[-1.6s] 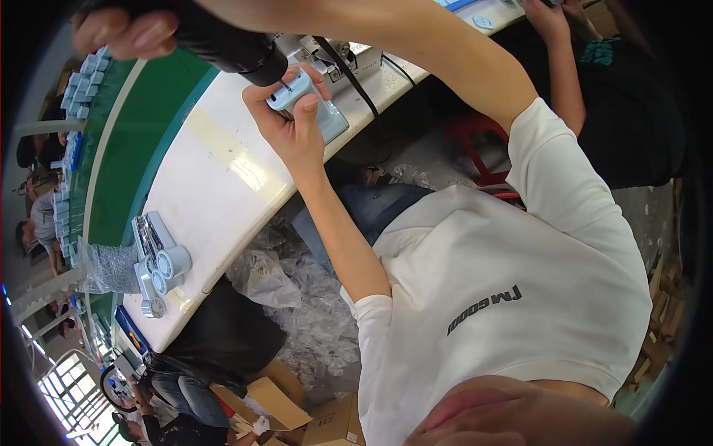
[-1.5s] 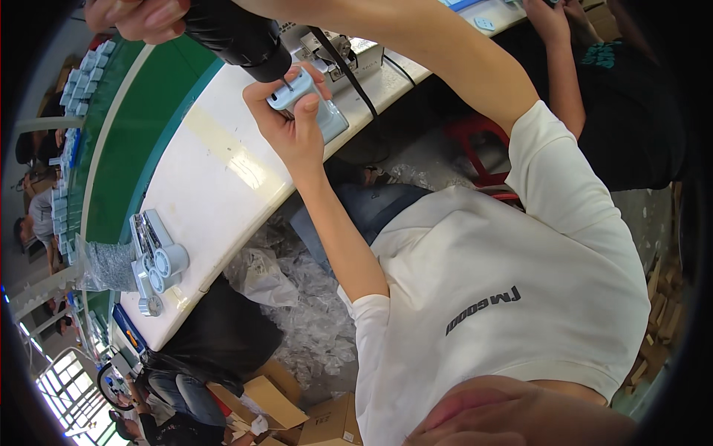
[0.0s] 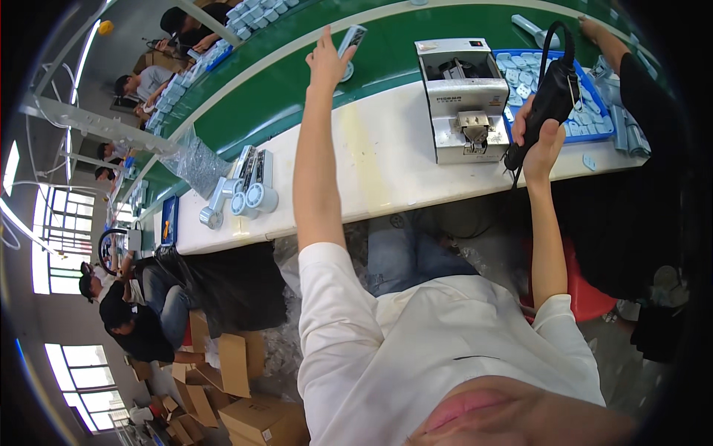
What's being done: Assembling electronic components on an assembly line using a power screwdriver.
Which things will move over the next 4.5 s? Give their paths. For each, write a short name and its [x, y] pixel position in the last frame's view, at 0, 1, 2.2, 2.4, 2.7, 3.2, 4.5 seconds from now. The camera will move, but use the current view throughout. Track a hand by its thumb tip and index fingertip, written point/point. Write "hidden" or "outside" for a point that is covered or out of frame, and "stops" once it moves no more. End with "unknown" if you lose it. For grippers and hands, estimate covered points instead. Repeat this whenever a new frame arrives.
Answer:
black electric screwdriver: [550, 103] [546, 101] [521, 207] [511, 203] [498, 207] [556, 132] [494, 98]
light blue handheld fan: [350, 49] [390, 56] [390, 56] hidden hidden hidden hidden
light blue handheld fan: [263, 185] [206, 148] [465, 224] [460, 228] [463, 233] [486, 201] [436, 158]
small light blue end cap: hidden hidden hidden [498, 241] [495, 244] [482, 212] [436, 139]
left hand: [355, 50]/[331, 31] [171, 139]/[185, 127] [497, 230]/[502, 222] [496, 246]/[494, 240] [496, 263]/[494, 257] [493, 234]/[500, 196] [446, 144]/[440, 127]
right hand: [556, 121]/[522, 106] [528, 95]/[523, 108] [532, 226]/[517, 169] [519, 242]/[499, 177] [507, 256]/[491, 186] [559, 144]/[536, 135] [509, 54]/[487, 62]

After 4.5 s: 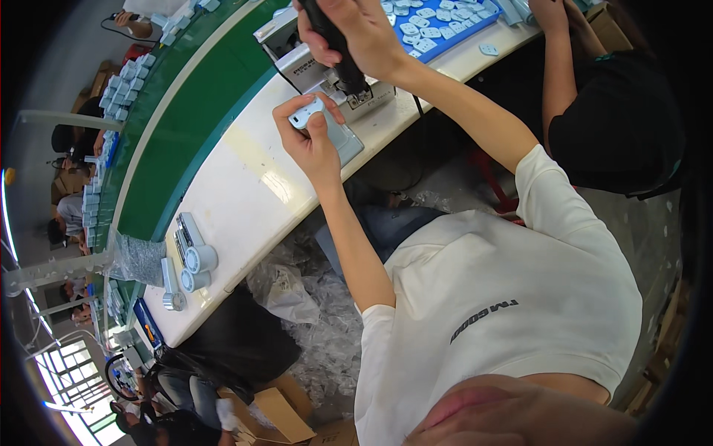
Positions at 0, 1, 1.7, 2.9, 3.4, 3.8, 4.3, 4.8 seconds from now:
black electric screwdriver: [329, 36] hidden [332, 48] [252, 71] [241, 67] [433, 6] [399, 24] [409, 17]
light blue handheld fan: [330, 130] [333, 135] [331, 135] [334, 138] [336, 137] [306, 142] [174, 90] [234, 54]
small light blue end cap: [306, 114] [311, 120] [307, 121] [312, 122] [314, 122] [283, 130] hidden hidden
left hand: [316, 112]/[307, 100] [322, 127]/[312, 105] [320, 125]/[311, 101] [326, 132]/[313, 106] [332, 125]/[311, 103] [288, 138]/[281, 110] [194, 80]/[161, 86] [201, 226]/[182, 232]

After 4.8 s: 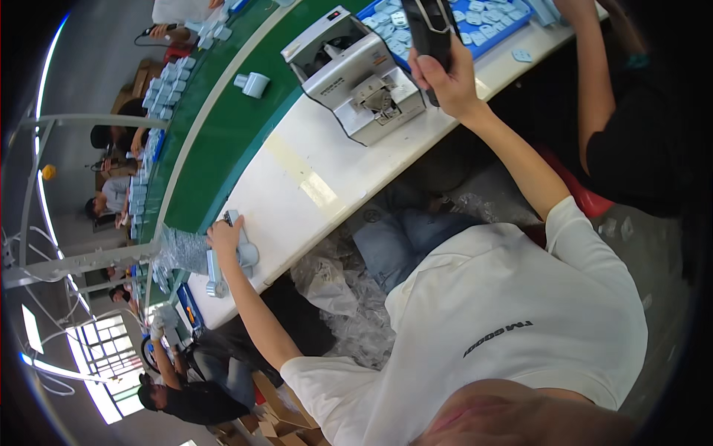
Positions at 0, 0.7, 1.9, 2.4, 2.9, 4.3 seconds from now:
black electric screwdriver: [430, 31] [417, 36] [427, 88] [462, 129] hidden [299, 125]
light blue handheld fan: [239, 242] [302, 254] [388, 224] [424, 212] [329, 160] [321, 177]
small light blue end cap: hidden hidden [388, 145] [414, 186] [322, 130] [319, 151]
left hand: [246, 221]/[228, 225] [289, 182]/[280, 164] [370, 212]/[386, 160] [429, 208]/[430, 180] [335, 129]/[319, 120] [335, 153]/[320, 134]
right hand: [419, 55]/[413, 48] [432, 66]/[432, 45] [406, 148]/[396, 122] [441, 190]/[421, 169] unknown

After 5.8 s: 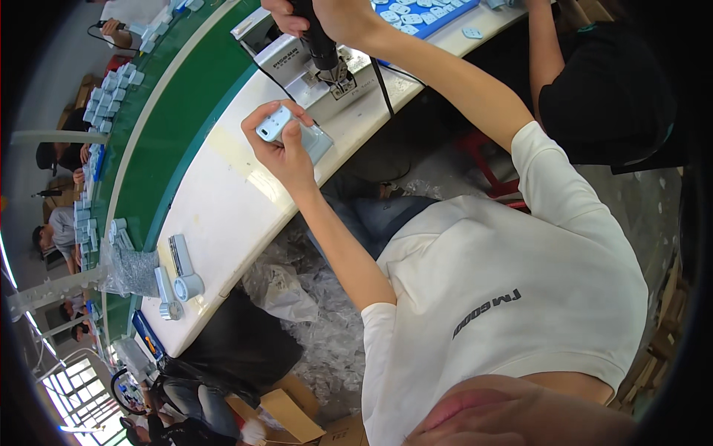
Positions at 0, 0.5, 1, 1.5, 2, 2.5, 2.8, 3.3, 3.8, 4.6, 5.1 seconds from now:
black electric screwdriver: [312, 28] [321, 38] [182, 58] [176, 90] [241, 24] [449, 16] [429, 13] outside [340, 11] outside [387, 1]
light blue handheld fan: hidden [304, 131] [300, 135] [301, 139] [300, 134] [176, 89] [192, 64] [210, 26] stops
light blue handheld fan: [185, 271] [185, 271] [185, 271] [185, 271] [185, 271] [185, 271] [185, 271] [185, 271] [190, 248] [280, 126] [280, 126]
pair of light blue fans: hidden hidden hidden hidden hidden hidden hidden [129, 191] [129, 191] [129, 191] [139, 175]
small light blue end cap: hidden [276, 121] [274, 123] [280, 123] [278, 127] [175, 62] hidden hidden hidden hidden hidden
right hand: outside outside/[283, 2] unknown

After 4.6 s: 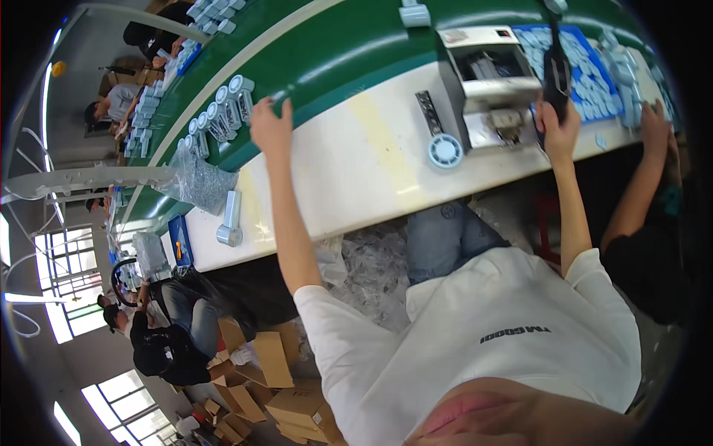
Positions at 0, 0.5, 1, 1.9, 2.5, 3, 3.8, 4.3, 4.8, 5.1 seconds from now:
black electric screwdriver: [556, 80] [566, 91] [558, 90] [562, 89] [561, 91] [566, 91] [574, 98] [576, 99] [570, 92] [572, 99]
pair of light blue fans: [235, 100] [245, 92] [250, 90] [310, 143] [316, 144] stops
pair of light blue fans: [214, 123] [214, 123] [214, 123] [214, 123] [245, 103] [274, 160] stops
bunch of three light blue fans: [193, 144] [193, 144] [193, 144] [193, 144] [193, 144] [193, 144] [228, 105] [234, 102] [239, 99] [229, 113]
left hand: [293, 99]/[276, 99] [263, 94]/[244, 97] [270, 91]/[255, 93] [325, 144]/[303, 145] [258, 106]/[243, 111] [290, 166]/[273, 159] [250, 111]/[230, 120] [262, 109]/[234, 118] [266, 99]/[239, 116] [252, 129]/[227, 133]
right hand: [541, 99]/[540, 89] [550, 111]/[547, 99] [543, 104]/[543, 101] [546, 102]/[545, 97] [545, 104]/[545, 97] [550, 102]/[548, 97] [556, 110]/[554, 102] [560, 110]/[556, 102] [553, 104]/[550, 95] [553, 109]/[552, 101]

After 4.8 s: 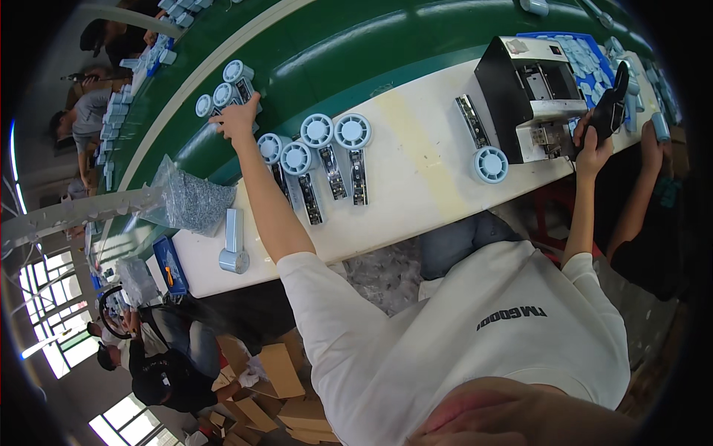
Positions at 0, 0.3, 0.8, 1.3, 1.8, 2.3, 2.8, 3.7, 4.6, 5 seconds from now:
black electric screwdriver: [606, 114] [604, 119] [600, 138] [586, 127] [576, 119] [587, 166] [554, 189] [622, 159] [644, 187] [649, 198]
light blue handheld fan: [482, 144] [482, 144] [482, 144] [482, 144] [465, 155] [544, 234] [539, 235] [548, 192] [543, 187] [536, 187]
bunch of three light blue fans: [227, 94] [218, 111] [243, 185] [269, 199] stops
small light blue end cap: hidden hidden hidden hidden hidden [570, 225] [553, 231] [534, 171] [531, 166] [527, 167]
left hand: [258, 92]/[224, 114] [246, 129]/[214, 134] [270, 202]/[232, 200] [399, 142]/[365, 127] [468, 120]/[453, 106] [555, 254]/[539, 200] [558, 258]/[550, 210] [550, 188]/[531, 151] [547, 182]/[528, 149] [544, 178]/[525, 152]
right hand: [590, 123]/[586, 112] [587, 126]/[585, 117] [591, 127]/[593, 125] [593, 118]/[600, 114] [575, 120]/[585, 114] [579, 228]/[580, 192] [562, 244]/[556, 185] [667, 151]/[623, 111] unknown

